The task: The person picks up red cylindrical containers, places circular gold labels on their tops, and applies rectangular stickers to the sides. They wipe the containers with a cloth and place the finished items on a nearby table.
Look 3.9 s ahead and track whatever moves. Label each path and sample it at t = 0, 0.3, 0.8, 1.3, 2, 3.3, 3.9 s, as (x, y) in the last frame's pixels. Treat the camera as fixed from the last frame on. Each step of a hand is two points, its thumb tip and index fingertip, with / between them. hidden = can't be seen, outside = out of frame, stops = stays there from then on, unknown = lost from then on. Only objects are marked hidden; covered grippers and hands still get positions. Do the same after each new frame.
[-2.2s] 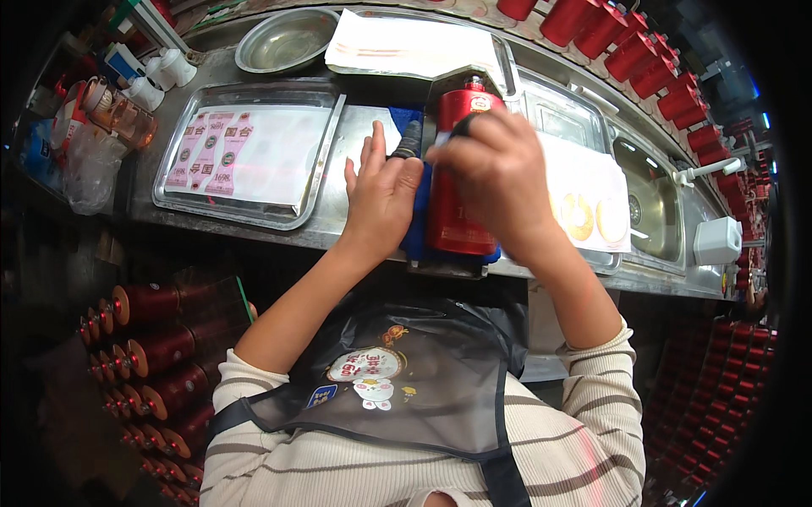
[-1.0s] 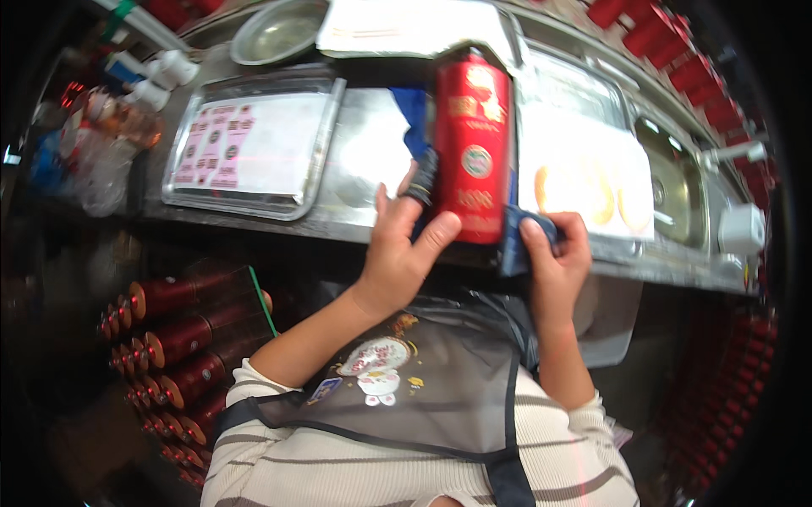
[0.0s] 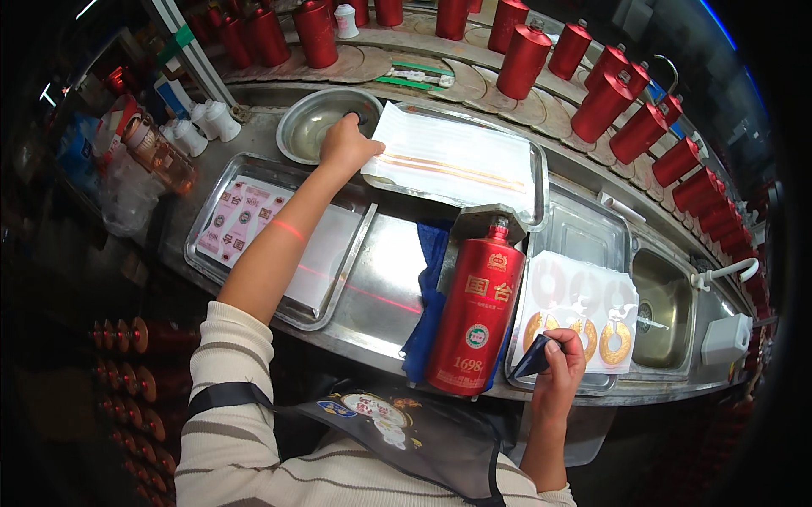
thin gold decal strip: (450, 174) (441, 172) (558, 204) (452, 376) (465, 357) stops
dark blue scraper card: (533, 357) (540, 347) (594, 290) (561, 357) (511, 428) (495, 426) hidden
left hand: (379, 145)/(356, 127) (362, 134)/(348, 123) (568, 201)/(566, 176) (414, 380)/(406, 327) (426, 362)/(420, 322) (433, 357)/(426, 302) (447, 369)/(438, 308)
right hand: (549, 346)/(550, 335) (560, 328)/(555, 323) (566, 249)/(561, 235) (497, 395)/(501, 399) (505, 379)/(506, 385) (490, 373)/(497, 379) (475, 371)/(495, 375)

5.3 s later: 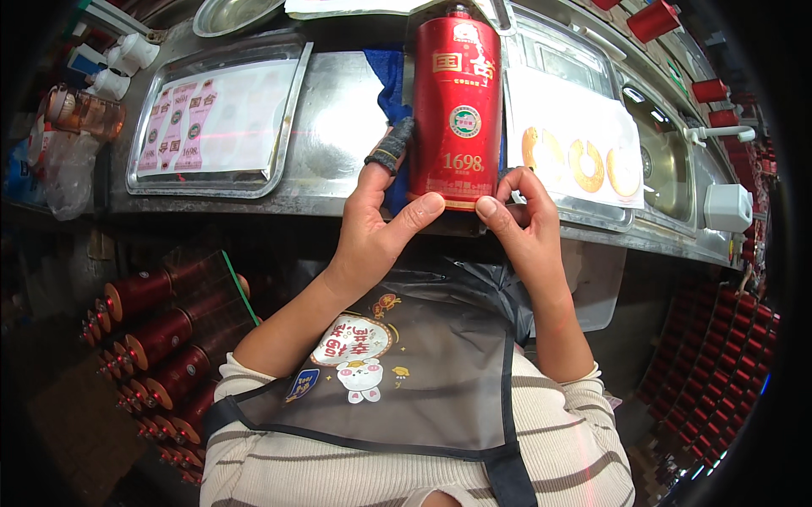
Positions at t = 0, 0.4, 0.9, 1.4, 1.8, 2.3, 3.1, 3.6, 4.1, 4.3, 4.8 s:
thin gold decal strip: (459, 205) (464, 206) (472, 207) (485, 208) (474, 203) (474, 200) (487, 204) (479, 199) (479, 199) (471, 197) (463, 201)
left hand: (441, 199)/(411, 133) (442, 203)/(411, 138) (436, 195)/(426, 152) (462, 208)/(426, 157) (431, 191)/(430, 167) (419, 181)/(414, 142) (458, 200)/(413, 139) (411, 189)/(403, 138) (431, 251)/(422, 232) (425, 243)/(412, 232) (427, 248)/(430, 202)
right hand: (474, 201)/(500, 209) (479, 200)/(502, 205) (493, 203)/(512, 201) (500, 202)/(517, 200) (501, 199)/(517, 197) (503, 197)/(520, 199) (502, 196)/(518, 197) (506, 195)/(518, 197) (504, 195)/(518, 197) (501, 195)/(516, 200) (482, 196)/(501, 203)

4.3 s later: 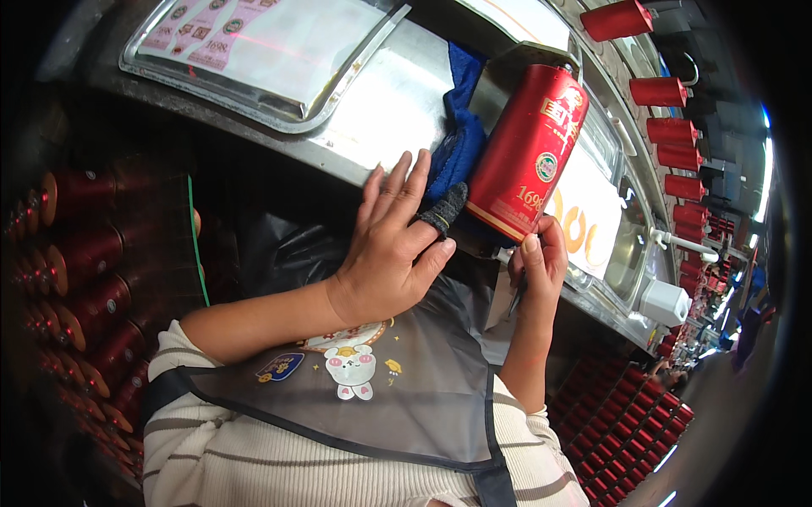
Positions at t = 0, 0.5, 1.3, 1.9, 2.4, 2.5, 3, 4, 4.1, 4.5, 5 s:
red cylindrical bottle: (529, 151) (524, 145) (517, 140) (520, 144) (520, 142) (519, 139) (518, 143) (515, 145) (518, 146) (523, 139) (515, 144)
thin gold decal strip: (497, 223) (492, 224) (477, 216) (492, 227) (509, 237) (501, 230) (483, 224) (480, 225) (487, 228) (506, 235) (480, 226)
left hand: (441, 249)/(427, 233) (445, 255)/(466, 214) (460, 221)/(484, 170) (428, 231)/(478, 212) (487, 230)/(513, 216) (479, 224)/(518, 194) (429, 235)/(455, 208) (430, 233)/(453, 204) (437, 233)/(472, 207) (481, 230)/(518, 212) (430, 234)/(448, 205)
right hand: (524, 233)/(529, 240) (510, 226)/(516, 238) (500, 243)/(511, 228) (518, 245)/(519, 250) stops

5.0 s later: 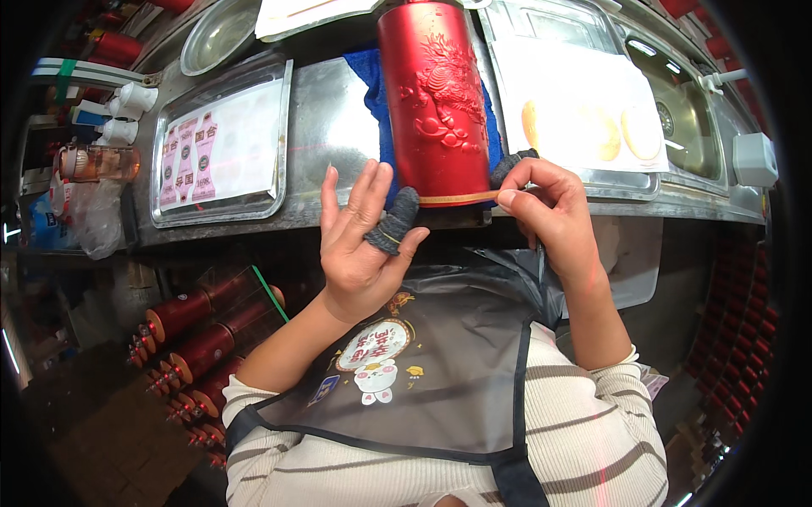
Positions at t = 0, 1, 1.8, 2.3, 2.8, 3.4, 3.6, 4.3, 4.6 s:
thin gold decal strip: (454, 199) (454, 201) (455, 201) (445, 201) (437, 202) (428, 203) (446, 204) stops
dark blue scraper card: (540, 264) (538, 262) (537, 263) (486, 268) (508, 265) (497, 224) (488, 266) (498, 270) (499, 277)
left hand: (419, 230)/(409, 199) (419, 226)/(406, 190) (441, 218)/(425, 165) (427, 234)/(421, 208) (458, 212)/(452, 193) (423, 231)/(391, 180) (430, 210)/(409, 162) (439, 202)/(423, 150) (453, 220)/(420, 150)
right hand: (502, 194)/(506, 200) (499, 192)/(503, 198) (499, 191)/(501, 194) (451, 188)/(497, 163) (493, 188)/(499, 163) (450, 196)/(485, 144) (469, 186)/(495, 141) (479, 189)/(495, 139) (490, 207)/(490, 172)

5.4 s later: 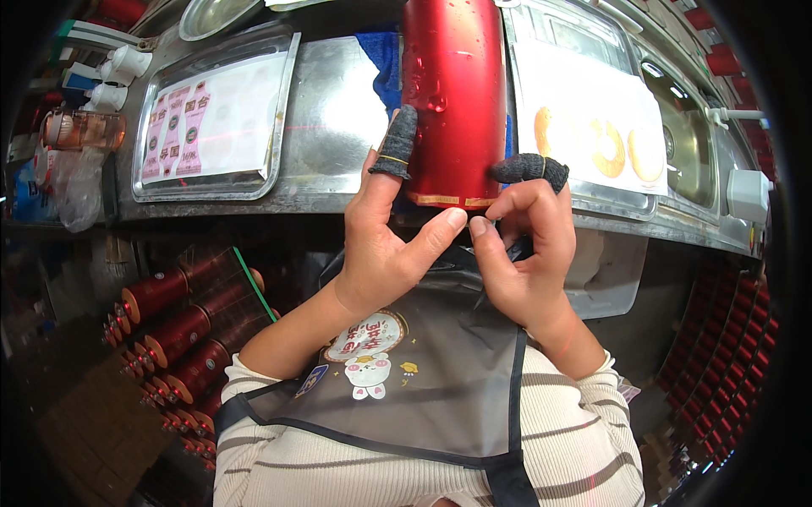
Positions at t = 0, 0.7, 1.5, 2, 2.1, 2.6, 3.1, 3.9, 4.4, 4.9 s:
dark blue scraper card: (516, 250) (519, 250) (500, 279) (501, 281) (505, 282) (505, 277) (508, 274) (529, 268) stops
left hand: (455, 215)/(426, 142) (447, 211)/(421, 137) (467, 220)/(433, 147) (456, 209)/(438, 152) (464, 208)/(444, 154) (469, 196)/(439, 141) (482, 208)/(443, 145) (475, 196)/(443, 149) (479, 203)/(442, 145) (475, 205)/(445, 150)
right hand: (483, 225)/(486, 199) (488, 222)/(483, 205) (500, 203)/(507, 179) (482, 201)/(505, 173) (485, 203)/(505, 171) (495, 196)/(509, 166) (509, 199)/(510, 168) (503, 245)/(504, 228) stops

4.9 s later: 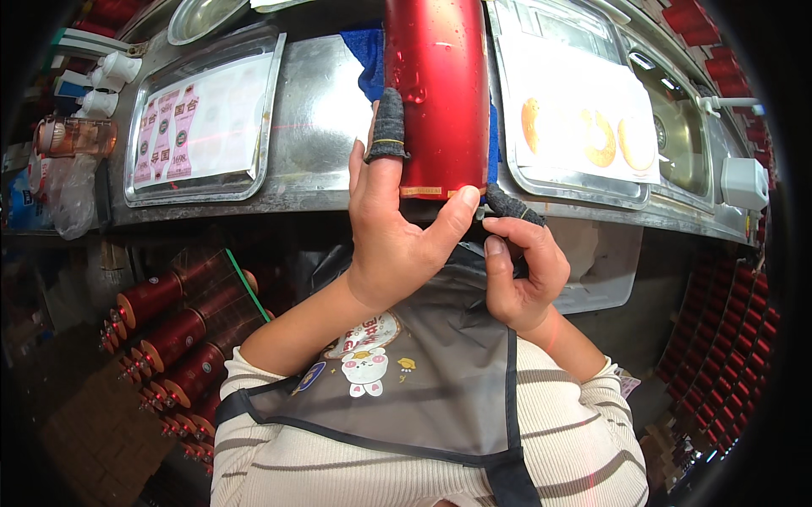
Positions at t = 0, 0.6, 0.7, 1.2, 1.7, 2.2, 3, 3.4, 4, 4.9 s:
thin gold decal strip: (434, 191) (431, 190) (438, 191) (435, 190) (447, 193) (429, 190) (432, 193) (456, 195) (466, 193) (435, 197)
dark blue scraper card: (518, 261) hidden hidden hidden hidden hidden hidden (533, 232) (480, 273) (467, 269)
left hand: (463, 198)/(431, 144) (444, 198)/(426, 144) (461, 199)/(433, 146) (462, 194)/(424, 137) (426, 192)/(423, 148) (403, 187)/(408, 118) (418, 209)/(399, 155) (406, 227)/(407, 183) (408, 222)/(425, 184) (381, 223)/(402, 190)
right hand: (491, 238)/(489, 224) (493, 246)/(482, 231) (493, 245)/(483, 231) (490, 246)/(480, 232) (480, 250)/(467, 234) (471, 256)/(452, 235) (477, 203)/(460, 187) (504, 199)/(501, 181) (468, 196)/(487, 154) (458, 193)/(476, 148)

